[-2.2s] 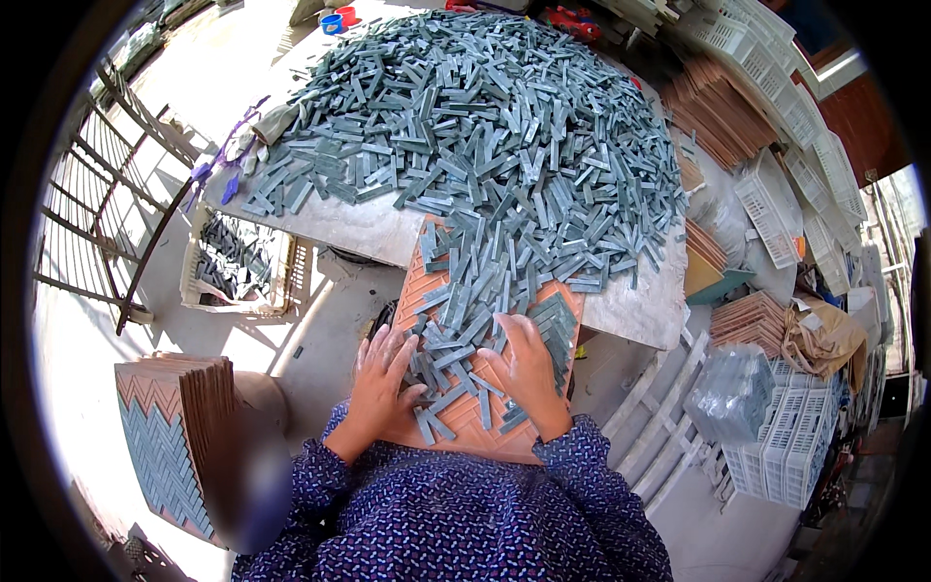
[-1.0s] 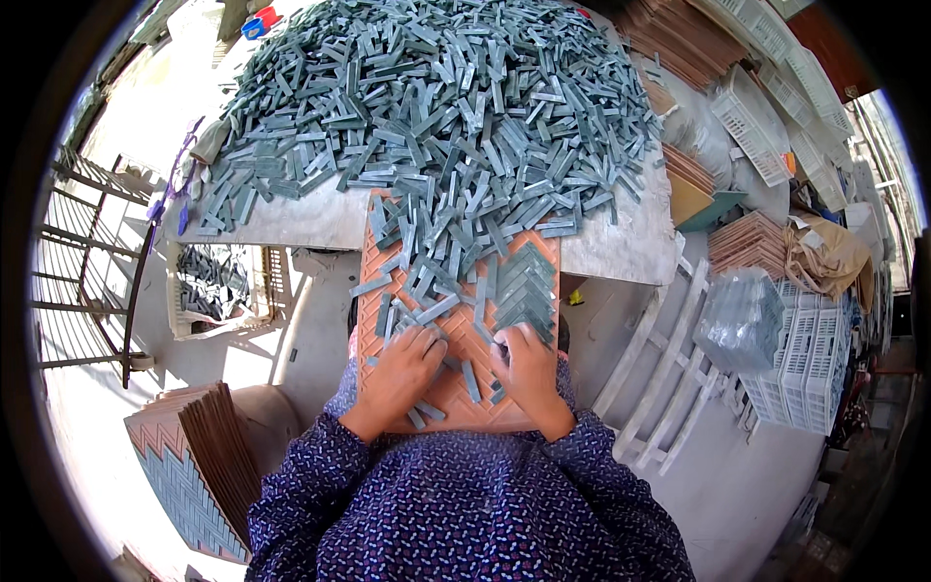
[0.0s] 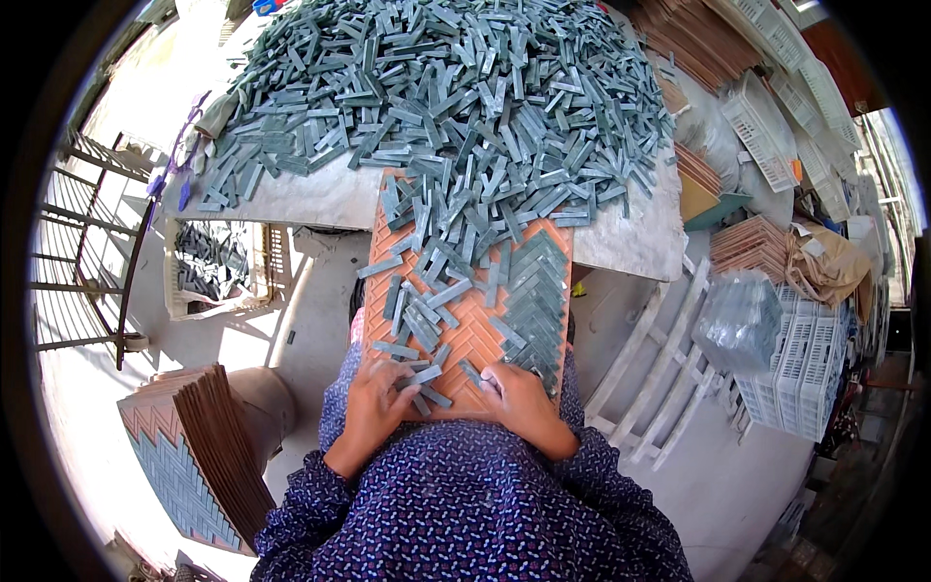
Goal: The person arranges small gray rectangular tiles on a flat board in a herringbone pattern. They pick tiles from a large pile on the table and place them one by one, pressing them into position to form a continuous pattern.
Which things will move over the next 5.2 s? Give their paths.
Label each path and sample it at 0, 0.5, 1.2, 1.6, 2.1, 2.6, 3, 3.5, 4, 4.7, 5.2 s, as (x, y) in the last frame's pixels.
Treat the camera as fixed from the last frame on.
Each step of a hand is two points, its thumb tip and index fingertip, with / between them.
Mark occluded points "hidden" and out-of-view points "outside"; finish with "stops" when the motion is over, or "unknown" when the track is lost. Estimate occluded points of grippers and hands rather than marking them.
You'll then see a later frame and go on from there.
gray rectangular tile: (508, 332) (508, 332) (472, 373) (459, 369) (453, 375) stops
left hand: (413, 390)/(407, 374) (424, 393)/(419, 377) (433, 384)/(432, 367) (421, 381)/(421, 371) (429, 394)/(430, 381) (429, 395)/(433, 381) (443, 378)/(447, 366) (435, 372)/(437, 361) (436, 381)/(429, 359) (444, 371)/(445, 359) (423, 378)/(424, 363)
right hand: (486, 386)/(490, 376) (485, 376)/(473, 357) (484, 364)/(480, 357) (474, 360)/(471, 350) (464, 361)/(472, 358) (483, 354)/(486, 339) (490, 335)/(494, 309) (477, 349)/(467, 332) (480, 365)/(466, 348) (464, 364)/(457, 347) (456, 353)/(457, 343)

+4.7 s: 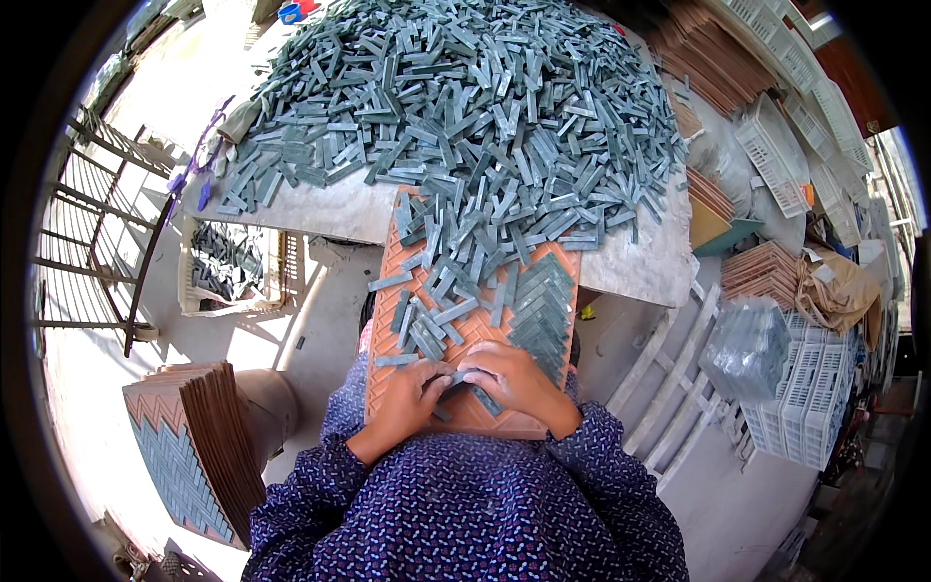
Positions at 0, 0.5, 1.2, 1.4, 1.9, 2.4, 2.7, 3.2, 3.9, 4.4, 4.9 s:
gray rectangular tile: (455, 311) (455, 311) (455, 311) (455, 310) (499, 358) (485, 367) (498, 370) (495, 366) hidden hidden hidden
gray rectangular tile: hidden hidden hidden hidden (474, 330) (474, 330) (474, 330) (474, 330) (474, 331) (486, 342) (484, 351)
left hand: (447, 385)/(449, 373) (426, 390)/(428, 376) (433, 393)/(435, 386) (433, 385)/(437, 378) (453, 391)/(475, 356) (384, 350)/(391, 339) (398, 362)/(406, 352) (421, 371)/(426, 362) (460, 396)/(473, 379) (445, 385)/(453, 377) (442, 353)/(447, 345)
right hand: (466, 380)/(460, 363) (460, 368)/(461, 359) (469, 341)/(471, 332) (447, 340)/(453, 323) (507, 378)/(509, 359) (497, 385)/(495, 370) (499, 375)/(496, 362) (501, 372)/(492, 355) (487, 340)/(482, 318) (494, 353)/(482, 321) (491, 359)/(479, 338)

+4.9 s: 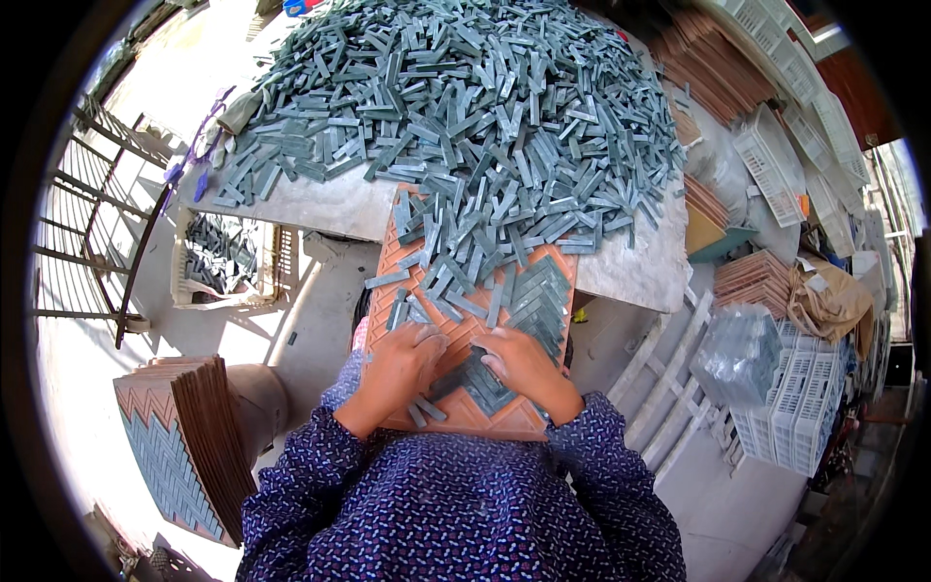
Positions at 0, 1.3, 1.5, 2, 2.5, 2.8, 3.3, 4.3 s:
left hand: (437, 353)/(442, 345) (435, 365)/(439, 358) (429, 361)/(432, 355) (398, 362)/(400, 355) (381, 378)/(382, 371) (384, 375)/(386, 366) (409, 342)/(409, 316) (463, 247)/(463, 218)
right hand: (486, 360)/(474, 338) (478, 352)/(477, 336) (482, 351)/(482, 337) (492, 348)/(488, 331) (467, 360)/(457, 354) (462, 361)/(454, 344) (447, 332)/(444, 306) (454, 231)/(487, 208)

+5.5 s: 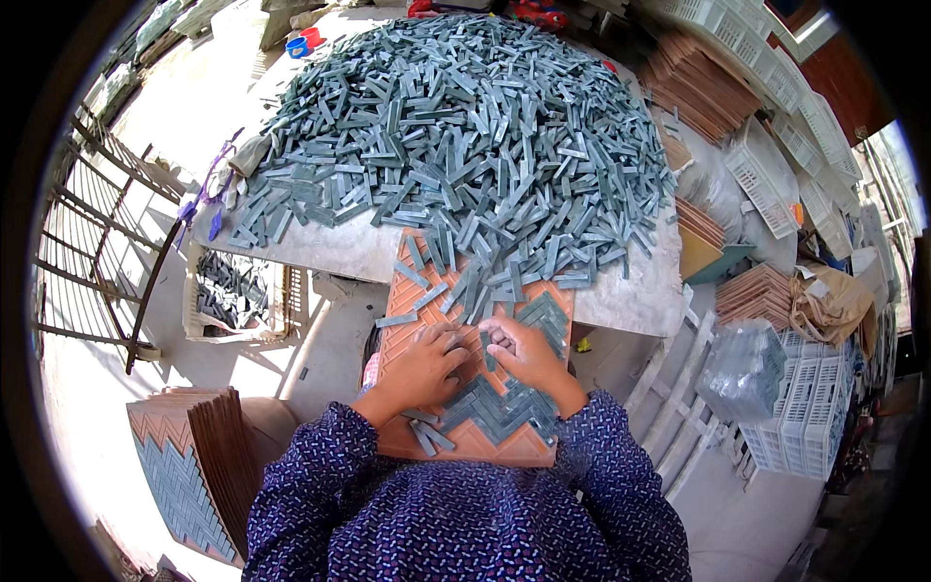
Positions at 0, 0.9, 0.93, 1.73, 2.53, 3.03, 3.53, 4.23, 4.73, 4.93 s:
gray rectangular tile: (498, 341) (498, 341) (498, 341) (498, 341) (498, 341) (498, 341) (498, 341) (495, 342) (490, 359) (490, 353)
left hand: (455, 380)/(466, 359) (462, 370)/(452, 351) (464, 368)/(453, 349) (442, 382)/(431, 375) (441, 388)/(433, 379) (436, 389)/(428, 381) (446, 394)/(443, 385) (443, 392)/(452, 373) (448, 398)/(454, 384) (443, 389)/(451, 376)
right hand: (490, 349)/(483, 327) (482, 357)/(477, 348) (483, 358)/(477, 348) (476, 364)/(473, 351) (502, 392)/(502, 376) (489, 386)/(489, 377) (489, 386)/(491, 377) (493, 357)/(504, 347) (497, 370)/(498, 360) (502, 360)/(497, 345)

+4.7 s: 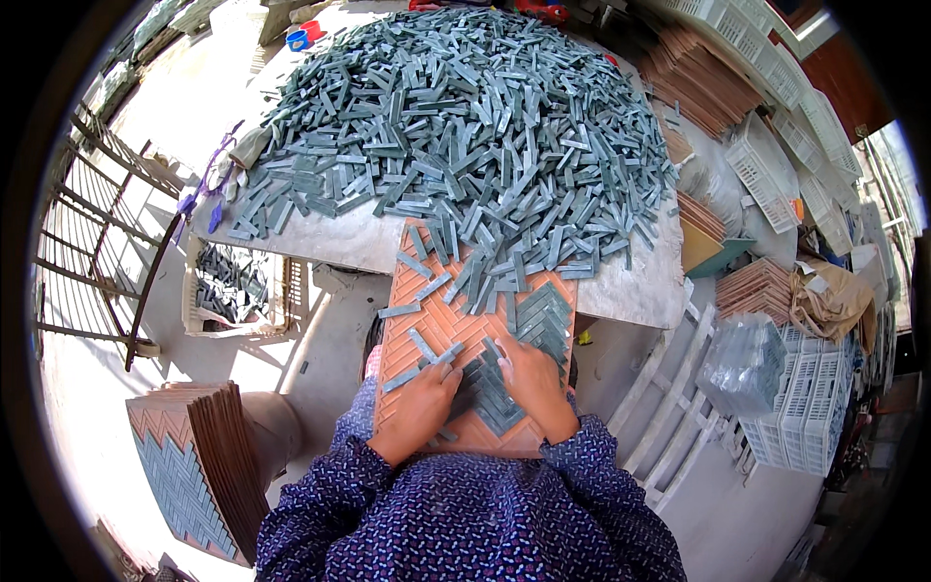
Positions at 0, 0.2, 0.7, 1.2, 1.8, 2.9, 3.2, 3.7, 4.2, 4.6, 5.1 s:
gray rectangular tile: (511, 311) (511, 311) (511, 311) (511, 311) (511, 311) (511, 311) (475, 340) (466, 341) hidden hidden hidden
left hand: (450, 389)/(457, 374) (446, 379)/(453, 366) (434, 386)/(435, 361) (422, 383)/(418, 369) (425, 388)/(423, 374) (441, 378)/(452, 350) (440, 381)/(451, 348) (453, 365)/(452, 351) (443, 372)/(454, 345) (450, 362)/(456, 344) (479, 378)/(489, 355)
right hand: (500, 360)/(501, 350) (505, 350)/(500, 334) (501, 349)/(492, 331) (446, 386)/(454, 364) (463, 350)/(452, 339) (526, 373)/(525, 355) (496, 342)/(488, 331) (483, 338)/(474, 333) (498, 314)/(498, 305) (500, 323)/(517, 307) (503, 351)/(509, 339)

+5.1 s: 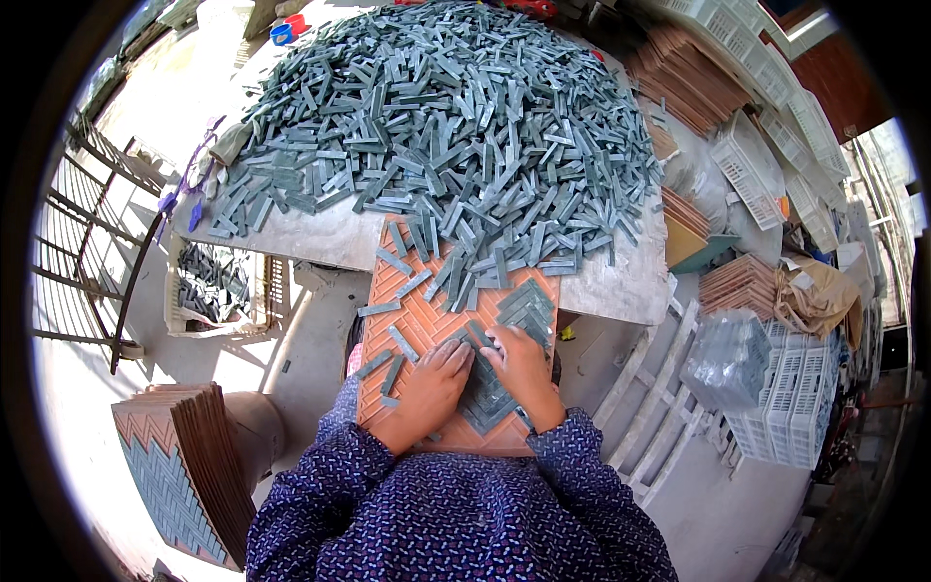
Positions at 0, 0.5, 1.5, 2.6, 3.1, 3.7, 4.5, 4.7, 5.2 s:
left hand: (462, 377)/(472, 354) (466, 383)/(471, 353) (473, 386)/(478, 343) (471, 385)/(477, 343) (472, 384)/(478, 343) (472, 385)/(478, 343) (473, 382)/(479, 341) (477, 345)/(480, 307) (467, 341)/(472, 307)
right hand: (486, 350)/(492, 337) (483, 337)/(487, 336) (493, 326)/(493, 314) (484, 315)/(479, 298) (477, 298)/(472, 285) (489, 312)/(494, 310) (500, 281)/(498, 266) (510, 282)/(510, 267) (487, 283)/(483, 271)

